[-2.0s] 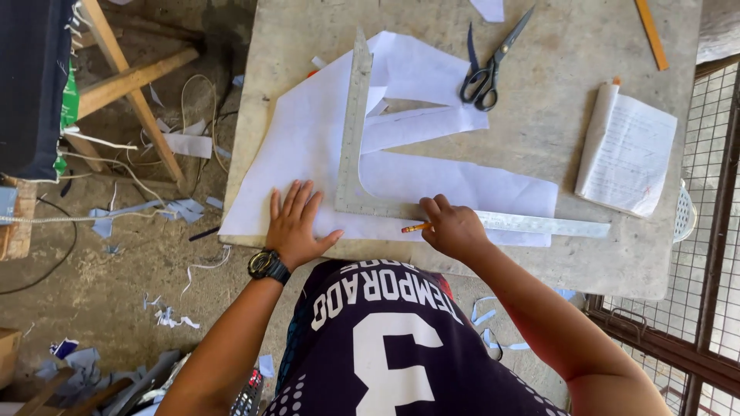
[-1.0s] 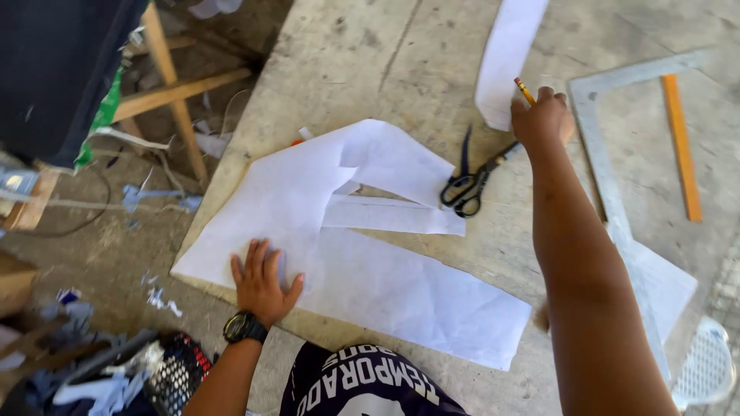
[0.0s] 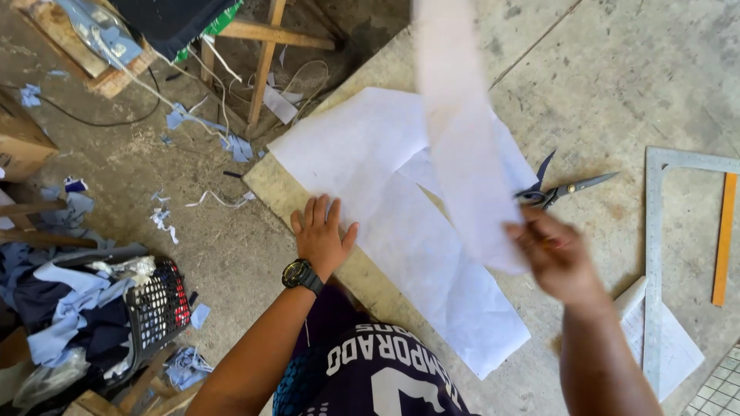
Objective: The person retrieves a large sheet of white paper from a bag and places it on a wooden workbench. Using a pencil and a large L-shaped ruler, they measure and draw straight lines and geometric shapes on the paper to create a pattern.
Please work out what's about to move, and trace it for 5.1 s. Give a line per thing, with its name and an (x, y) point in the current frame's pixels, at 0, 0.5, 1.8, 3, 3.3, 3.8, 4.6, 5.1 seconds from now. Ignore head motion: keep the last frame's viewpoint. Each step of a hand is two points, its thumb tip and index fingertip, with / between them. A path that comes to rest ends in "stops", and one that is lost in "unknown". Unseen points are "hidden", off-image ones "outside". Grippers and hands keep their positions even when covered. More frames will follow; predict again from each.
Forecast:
yellow pencil: (548, 239) (495, 322) (481, 313) (481, 310) (478, 309) (488, 268) (381, 218) (372, 200)
long curved paper pattern strip: (460, 127) (407, 267) (390, 257) (386, 246) (386, 244) (383, 248) (364, 243) (378, 246)
large cut white paper sheet: (387, 179) (394, 180) (387, 177) (388, 176) (388, 176) (388, 176) (354, 170) (299, 145)
left hand: (355, 224)/(338, 201) (352, 231)/(326, 203) (361, 237)/(328, 208) (367, 243)/(330, 203) stops
right hand: (513, 232)/(505, 215) (483, 328)/(472, 307) (473, 322)/(464, 302) (472, 317)/(479, 312) (470, 316)/(481, 316) (483, 252)/(463, 259) (368, 226)/(370, 201) (363, 201)/(358, 184)

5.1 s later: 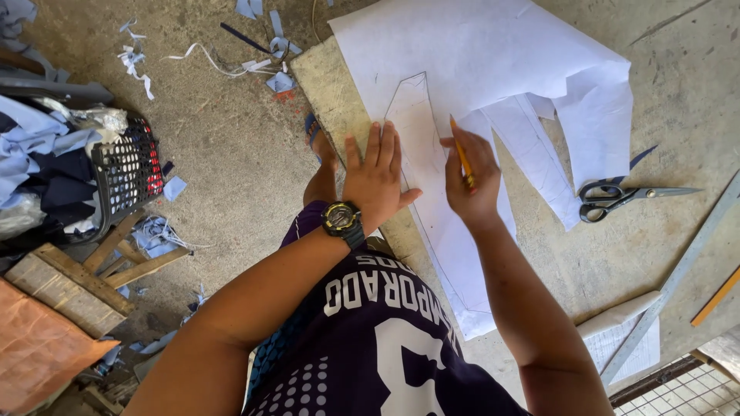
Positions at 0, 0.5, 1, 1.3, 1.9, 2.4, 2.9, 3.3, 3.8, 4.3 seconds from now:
yellow pencil: (462, 154) (411, 86) (409, 81) (409, 80) (465, 30) (443, 54) (445, 54) (463, 93) (457, 111) (474, 242)
left hand: (420, 189)/(396, 135) (417, 180)/(408, 134) (416, 186)/(408, 135) (417, 187)/(408, 136) (419, 177)/(407, 143) (411, 150)/(411, 138) (417, 169)/(410, 137) (420, 174)/(419, 114) (421, 174)/(420, 114) (431, 161)/(420, 119)
right hand: (450, 150)/(453, 127) (400, 91)/(394, 94) (399, 87)/(394, 92) (399, 87)/(393, 91) (444, 27)/(443, 41) (425, 51)/(423, 64) (425, 54)/(423, 73) (453, 92)/(449, 76) (448, 106)/(442, 93) (469, 240)/(462, 233)

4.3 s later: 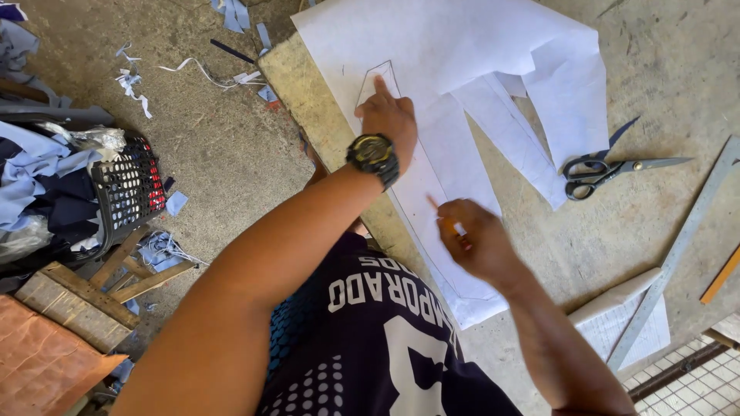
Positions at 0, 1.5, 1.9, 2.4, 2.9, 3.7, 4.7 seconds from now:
yellow pencil: (449, 222) (434, 266) (449, 254) (450, 174) (477, 240) (513, 259) (512, 248)
left hand: (408, 149)/(393, 108) (405, 133)/(406, 106) (390, 144)/(398, 141) (428, 221)/(408, 155) (428, 221)/(408, 155) (426, 217)/(405, 142) (415, 201)/(395, 147)
right hand: (443, 221)/(435, 213) (435, 270)/(433, 273) (447, 274)/(445, 262) (450, 180)/(446, 166) (480, 248)/(475, 232) (469, 290)/(498, 261) (469, 278)/(492, 257)

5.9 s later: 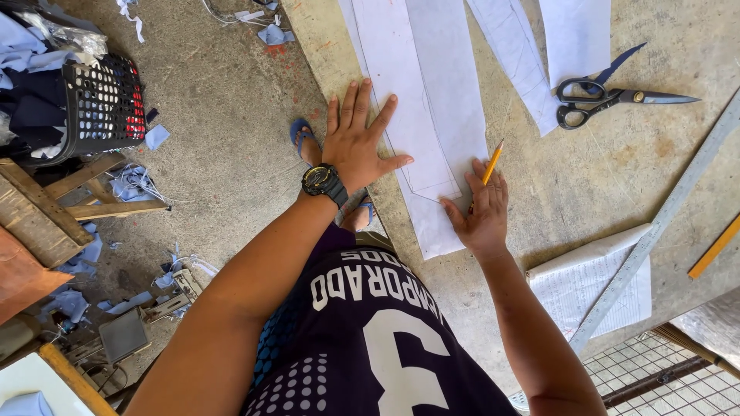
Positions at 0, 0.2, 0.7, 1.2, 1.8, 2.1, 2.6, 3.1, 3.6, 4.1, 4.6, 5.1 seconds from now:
yellow pencil: (490, 168) (491, 168) (491, 167) (414, 102) (371, 55) (377, 46) (372, 55) (398, 67) (431, 30) (421, 37) (428, 32) (437, 42)
left hand: (412, 160)/(394, 96) (412, 160)/(393, 96) (410, 164)/(393, 94) (412, 162)/(397, 95) (417, 152)/(412, 116) (412, 138)/(413, 100) (417, 166)/(410, 109) (407, 129)/(407, 99) (410, 166)/(409, 93) (411, 165)/(405, 94) (412, 166)/(404, 80) (409, 168)/(402, 81)
right hand: (440, 200)/(465, 177) (440, 200)/(466, 176) (442, 200)/(468, 175) (412, 108)/(409, 86) (367, 57)/(358, 42) (372, 50)/(368, 32) (366, 58)/(360, 47) (395, 67)/(389, 48) (418, 36)/(422, 10) (410, 61)/(411, 30) (417, 53)/(421, 17) (435, 52)/(432, 29)

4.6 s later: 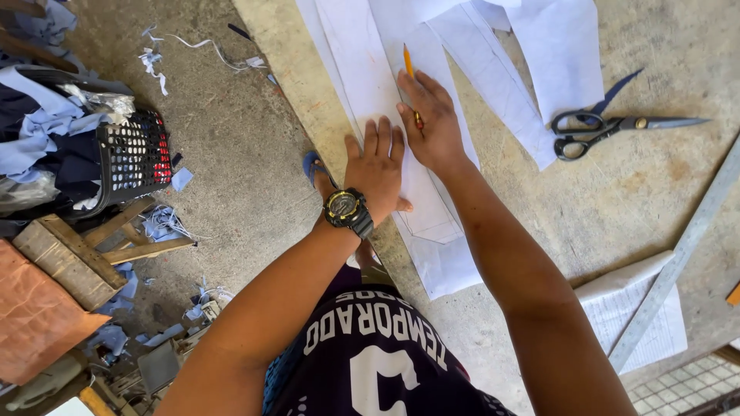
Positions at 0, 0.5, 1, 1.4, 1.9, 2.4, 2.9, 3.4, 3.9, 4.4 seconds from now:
yellow pencil: (413, 87) (421, 96) (432, 150) (482, 242) (420, 255) (384, 181) (376, 170) (370, 150) (372, 174) (422, 267)
left hand: (411, 207)/(396, 128) (409, 209)/(395, 127) (408, 209)/(396, 128) (410, 210)/(397, 127) (407, 211)/(403, 127) (408, 154)/(411, 129) (369, 159)/(383, 115) (365, 148)/(378, 118) (372, 156)/(387, 118) (410, 175)/(403, 128)
right hand: (403, 106)/(404, 74) (421, 104)/(416, 84) (432, 158)/(423, 154) (480, 251)/(476, 230) (416, 257)/(410, 242) (404, 245)/(393, 237) (402, 228)/(392, 221) (411, 223)/(403, 216) (395, 215)/(388, 209) (421, 277)/(421, 257)

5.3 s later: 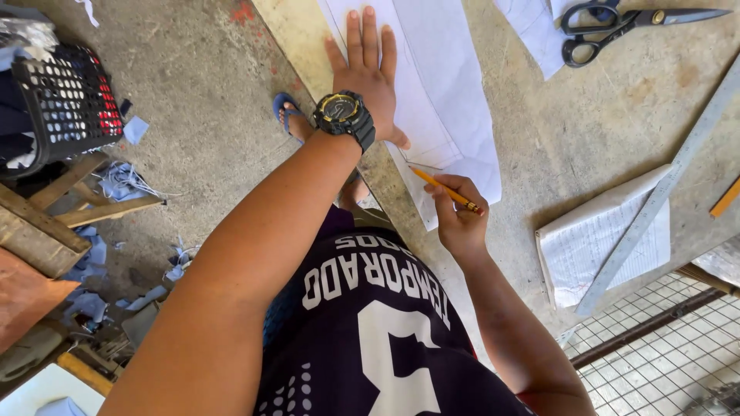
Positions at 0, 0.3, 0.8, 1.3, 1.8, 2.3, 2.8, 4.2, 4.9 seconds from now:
yellow pencil: (446, 191) (445, 185) (495, 194) (455, 173) (472, 192) (445, 188) (483, 198) (454, 169) (424, 31)
left hand: (406, 145)/(388, 26) (405, 144)/(389, 26) (405, 147)/(387, 28) (407, 143)/(387, 31) (417, 155)/(433, 123) (419, 154)/(432, 122) (407, 153)/(444, 136) (416, 132)/(412, 70) (414, 141)/(397, 55)
right hand: (437, 186)/(435, 179) (438, 181)/(435, 175) (489, 189)/(484, 184) (453, 175)/(451, 156) (461, 186)/(461, 172) (436, 185)/(433, 171) (476, 190)/(481, 176) (446, 170)/(448, 153) (416, 30)/(416, 16)

